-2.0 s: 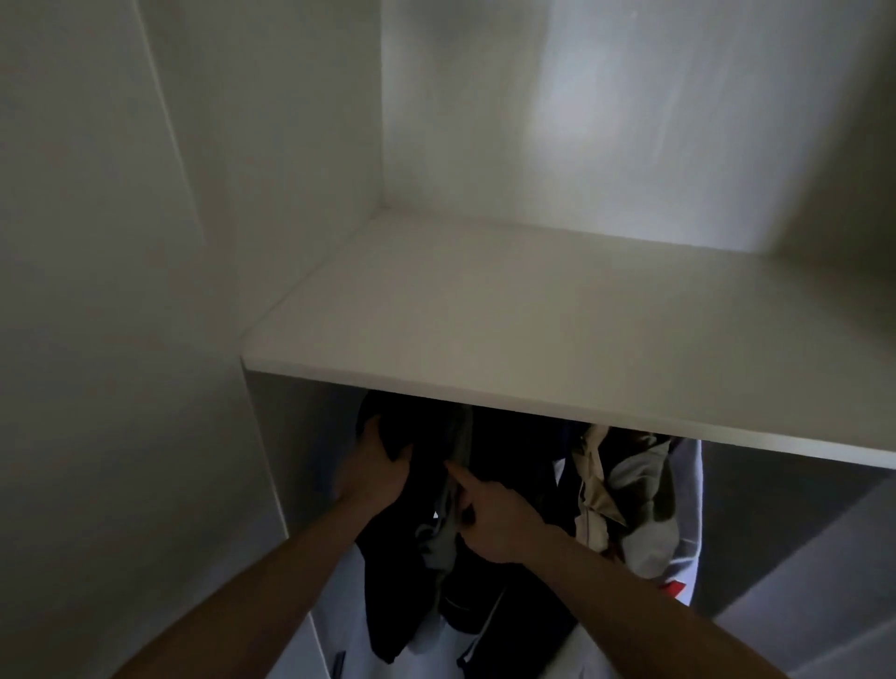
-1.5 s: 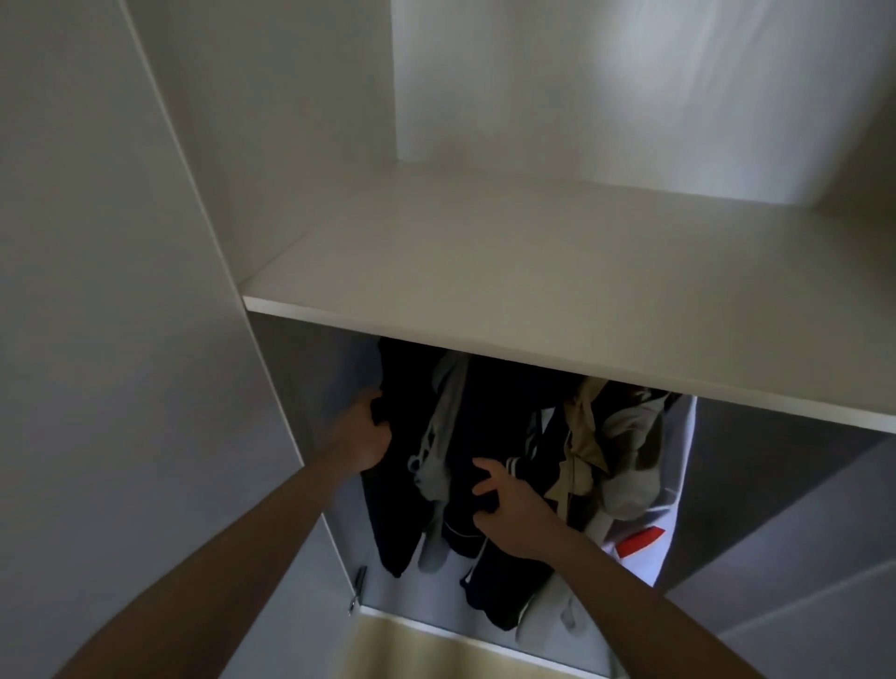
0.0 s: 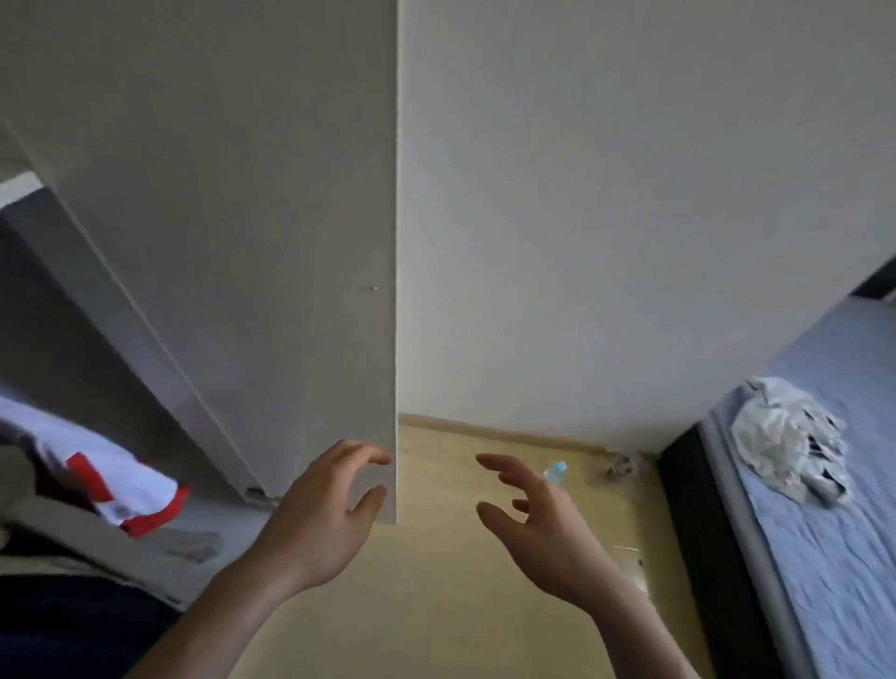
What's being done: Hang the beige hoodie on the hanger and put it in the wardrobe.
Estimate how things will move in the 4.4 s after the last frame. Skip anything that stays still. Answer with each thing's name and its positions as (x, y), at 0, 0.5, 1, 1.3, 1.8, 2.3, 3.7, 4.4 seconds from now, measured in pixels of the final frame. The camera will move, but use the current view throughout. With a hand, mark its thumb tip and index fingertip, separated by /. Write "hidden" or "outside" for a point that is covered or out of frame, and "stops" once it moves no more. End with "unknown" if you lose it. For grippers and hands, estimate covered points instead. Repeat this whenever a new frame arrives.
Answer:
beige hoodie with black lettering: (788, 440) (788, 440) (788, 440) (788, 440) (788, 440) (788, 440) (793, 440) outside
left hand: (382, 485)/(393, 462) (795, 560)/(808, 539) outside outside outside outside (813, 445)/(813, 446) outside
right hand: (482, 503)/(478, 456) outside outside outside outside outside outside outside

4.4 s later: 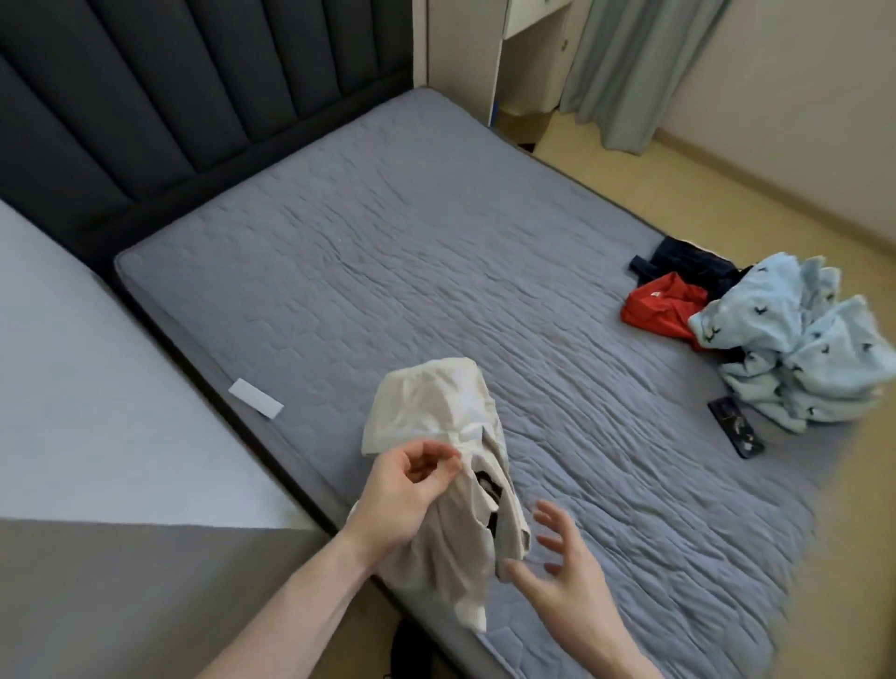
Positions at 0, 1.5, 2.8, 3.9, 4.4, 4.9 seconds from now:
beige hoodie with black lettering: (445, 483) outside hidden hidden hidden hidden
right hand: (500, 566)/(526, 502) outside unknown

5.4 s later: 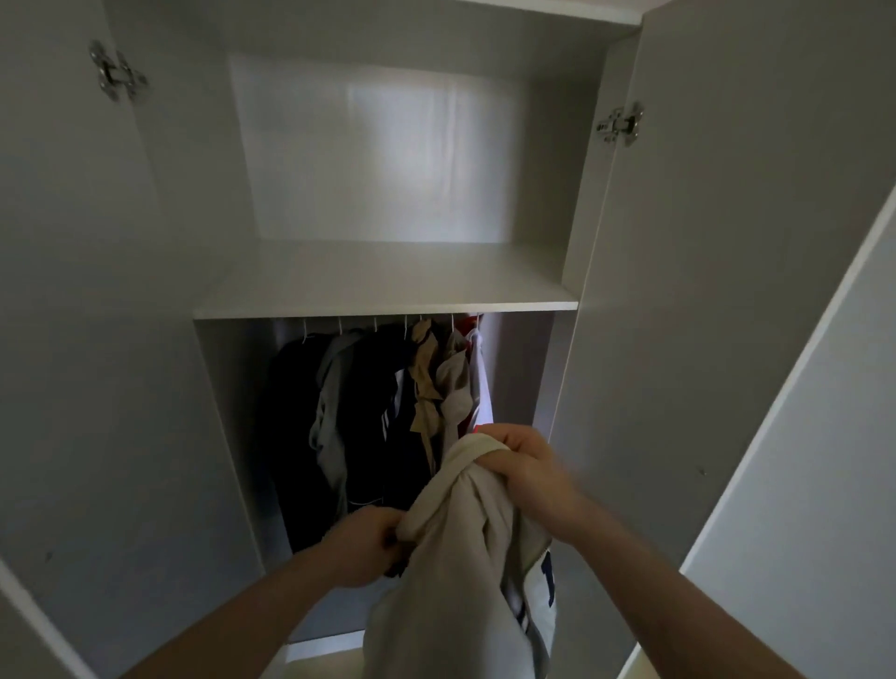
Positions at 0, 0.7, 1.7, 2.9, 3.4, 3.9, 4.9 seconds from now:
beige hoodie with black lettering: (462, 574) (361, 531) (320, 552) (403, 435) (388, 443) (373, 451) (371, 485)
black top on a hanger: (297, 427) (297, 427) (297, 427) (297, 427) (297, 427) (297, 427) (269, 444)
left hand: (413, 544)/(412, 549) (347, 421)/(328, 441) (338, 464)/(317, 473) (410, 375)/(399, 385) unknown
right hand: (472, 444)/(459, 463) (451, 470)/(460, 489) (470, 508)/(474, 498) (495, 332)/(526, 321) unknown

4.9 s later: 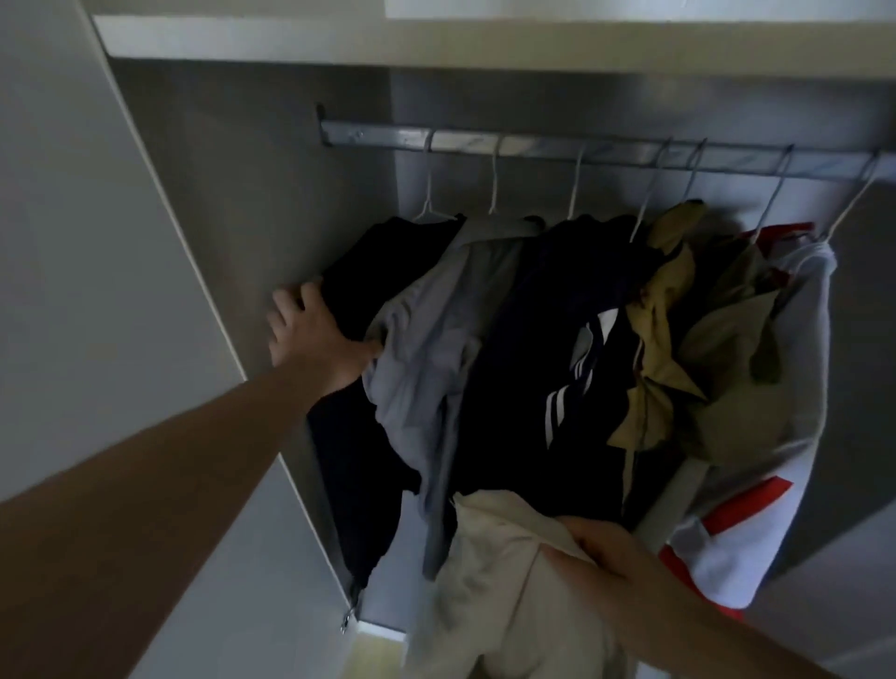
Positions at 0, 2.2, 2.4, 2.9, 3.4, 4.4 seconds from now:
beige hoodie with black lettering: (511, 595) (563, 669) outside hidden hidden hidden
black top on a hanger: (361, 385) (371, 393) (384, 408) (405, 410) stops
white wardrobe door with black knob: (868, 665) (868, 665) (868, 665) (868, 665) (868, 665) outside
left hand: (382, 341)/(314, 288) (314, 338)/(300, 348) (351, 396)/(332, 364) outside unknown
right hand: (529, 549)/(521, 565) outside outside unknown

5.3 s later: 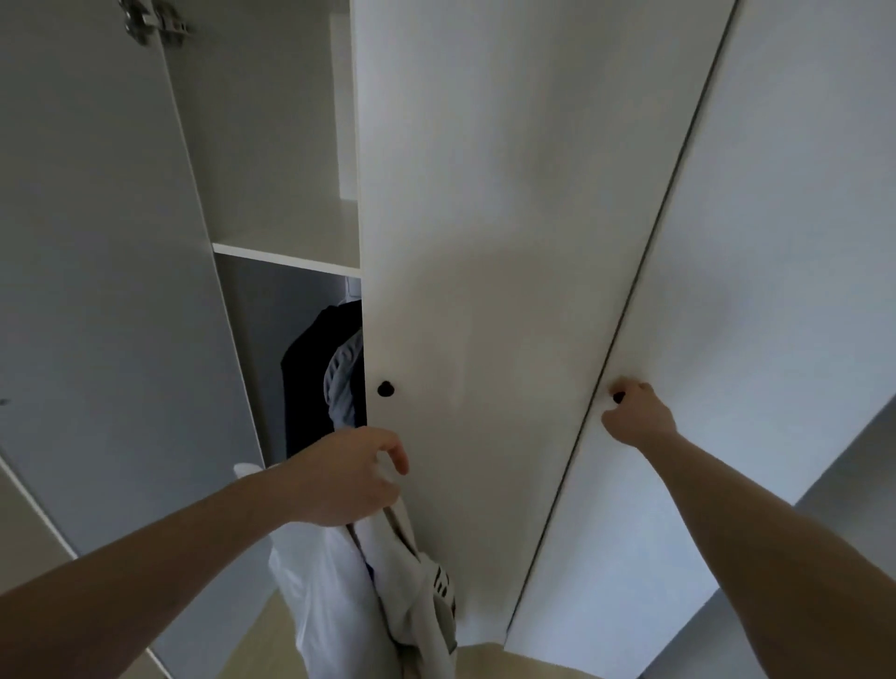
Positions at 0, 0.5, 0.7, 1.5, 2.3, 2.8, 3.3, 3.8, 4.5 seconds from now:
beige hoodie with black lettering: (367, 595) (395, 663) outside (514, 641) (561, 515) (515, 537) (383, 661) outside outside
white wire hanger: hidden hidden (671, 404) (671, 404) (663, 394) (651, 391) (584, 582) outside outside
white wardrobe door with black knob: (756, 322) outside outside hidden hidden hidden hidden hidden hidden
left hand: (396, 488)/(406, 476) (473, 529)/(482, 517) (486, 553)/(495, 539) (561, 525)/(570, 511) (548, 452)/(553, 445) (499, 467)/(505, 456) (389, 555)/(418, 522) (296, 634)/(341, 612) outside
right hand: (608, 417)/(612, 393) (776, 573)/(798, 600) outside (680, 515)/(713, 491) (665, 418)/(672, 418) (675, 417)/(657, 413) (621, 650)/(599, 637) outside outside

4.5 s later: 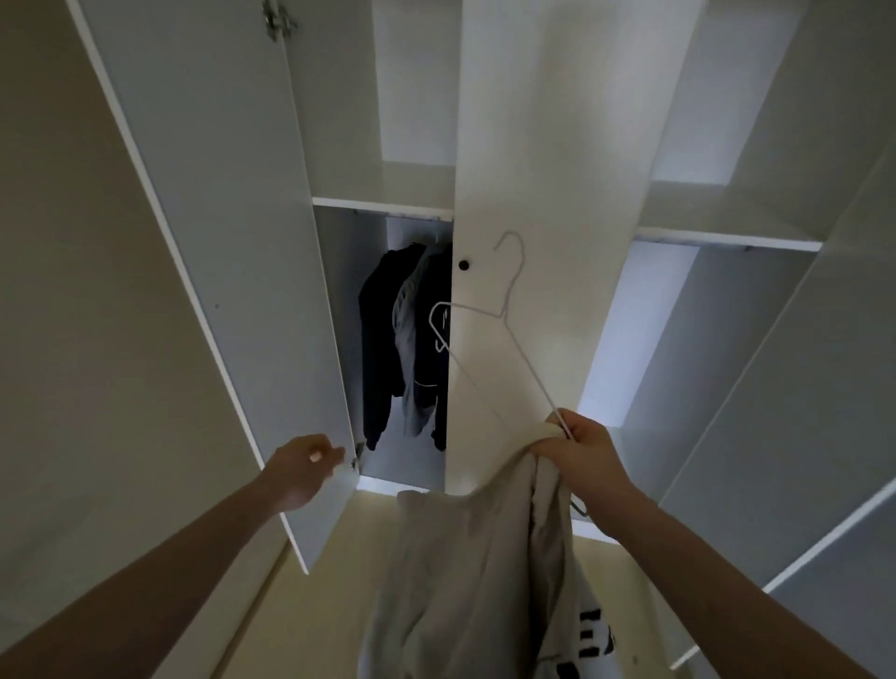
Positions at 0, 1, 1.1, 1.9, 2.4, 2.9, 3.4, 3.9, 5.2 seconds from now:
beige hoodie with black lettering: (483, 581) (379, 469) (351, 453) (293, 452) (292, 416) (313, 417) (304, 426) (348, 452) (363, 474)
white wire hanger: (501, 364) (484, 346) (476, 385) (479, 384) (459, 384) (435, 438) (463, 437) (477, 430) (422, 419)
left hand: (345, 448)/(335, 468) (373, 309)/(374, 328) (367, 274)/(371, 289) (355, 316)/(326, 332) (340, 252)/(325, 273) (377, 196)/(343, 224) (338, 250)/(334, 284) (345, 361)/(367, 321) (320, 315)/(292, 331)
right hand: (535, 440)/(551, 451) (529, 425)/(563, 449) (515, 428)/(524, 446) (603, 431)/(575, 451) (585, 424)/(561, 445) (463, 454)/(450, 454) (516, 408)/(521, 479) (512, 389)/(529, 460) (628, 420)/(609, 435)

